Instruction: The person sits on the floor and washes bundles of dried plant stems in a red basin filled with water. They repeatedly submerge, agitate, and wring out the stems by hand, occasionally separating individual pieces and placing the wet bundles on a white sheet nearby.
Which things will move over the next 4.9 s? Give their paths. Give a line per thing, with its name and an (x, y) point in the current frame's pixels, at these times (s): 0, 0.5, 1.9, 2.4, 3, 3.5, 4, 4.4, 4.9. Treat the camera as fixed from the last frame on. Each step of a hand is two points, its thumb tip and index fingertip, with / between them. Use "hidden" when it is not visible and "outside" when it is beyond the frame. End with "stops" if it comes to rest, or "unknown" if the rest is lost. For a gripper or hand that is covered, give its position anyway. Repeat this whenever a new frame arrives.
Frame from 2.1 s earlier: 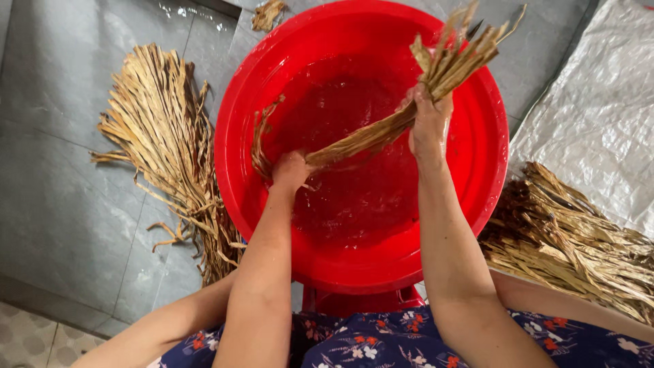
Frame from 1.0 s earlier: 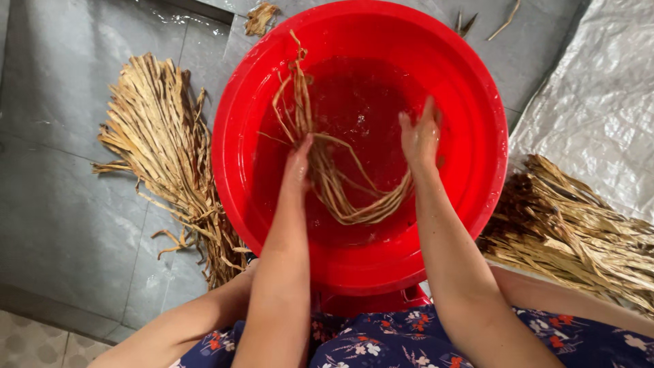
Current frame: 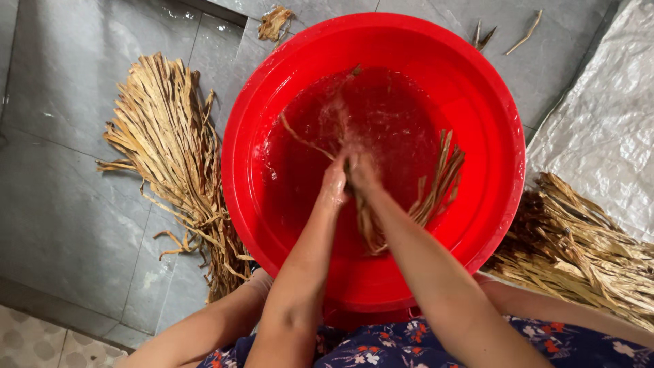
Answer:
small bundle of wet tan plant stems: (368, 225) (386, 235) (365, 212) (352, 214) (305, 197) (339, 207) (369, 180) (376, 179) (359, 188)
left hand: (341, 149)/(350, 151) (326, 139)/(339, 137) (317, 144)/(325, 151) (394, 197)/(376, 171) (350, 166)/(344, 165) (381, 160)/(375, 150) (376, 130)/(383, 122) (357, 101)/(357, 98) (382, 172)/(381, 166)
right hand: (348, 151)/(346, 147) (315, 157)/(316, 138) (321, 163)/(320, 154) (411, 118)/(400, 117) (423, 128)/(419, 125) (400, 129)/(373, 137) (409, 100)/(401, 88) (388, 111)/(387, 101) (383, 116)/(378, 113)

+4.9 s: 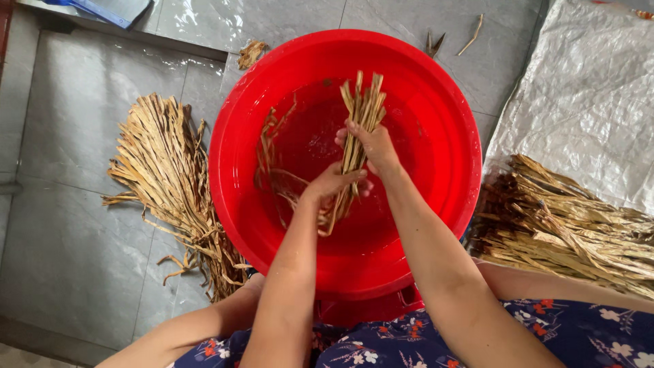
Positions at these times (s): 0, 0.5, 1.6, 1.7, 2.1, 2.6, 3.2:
small bundle of wet tan plant stems: (342, 194) (328, 221) (331, 211) (313, 233) (319, 224) (350, 188) (342, 190)
left hand: (362, 177)/(362, 173) (362, 201)/(366, 200) (347, 199)/(347, 195) (358, 200)/(356, 196) (376, 183)/(370, 180) (352, 191)/(350, 178) (295, 188)/(292, 168)
right hand: (354, 125)/(350, 123) (372, 155)/(371, 150) (366, 150)/(356, 154) (344, 165)/(341, 164) (382, 119)/(367, 136) (392, 98)/(390, 115) (368, 154)/(371, 143)

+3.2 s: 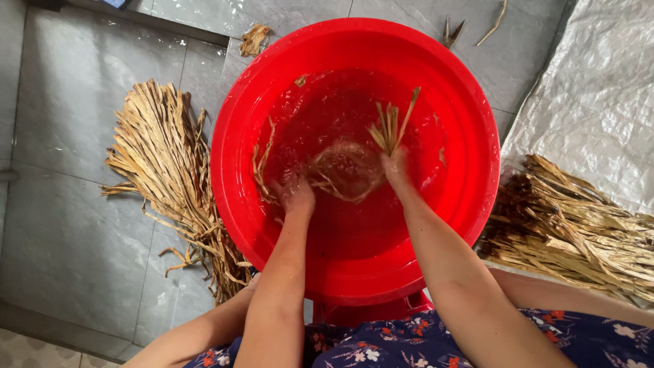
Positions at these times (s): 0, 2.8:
left hand: (298, 181)/(295, 160) (427, 142)/(361, 12)

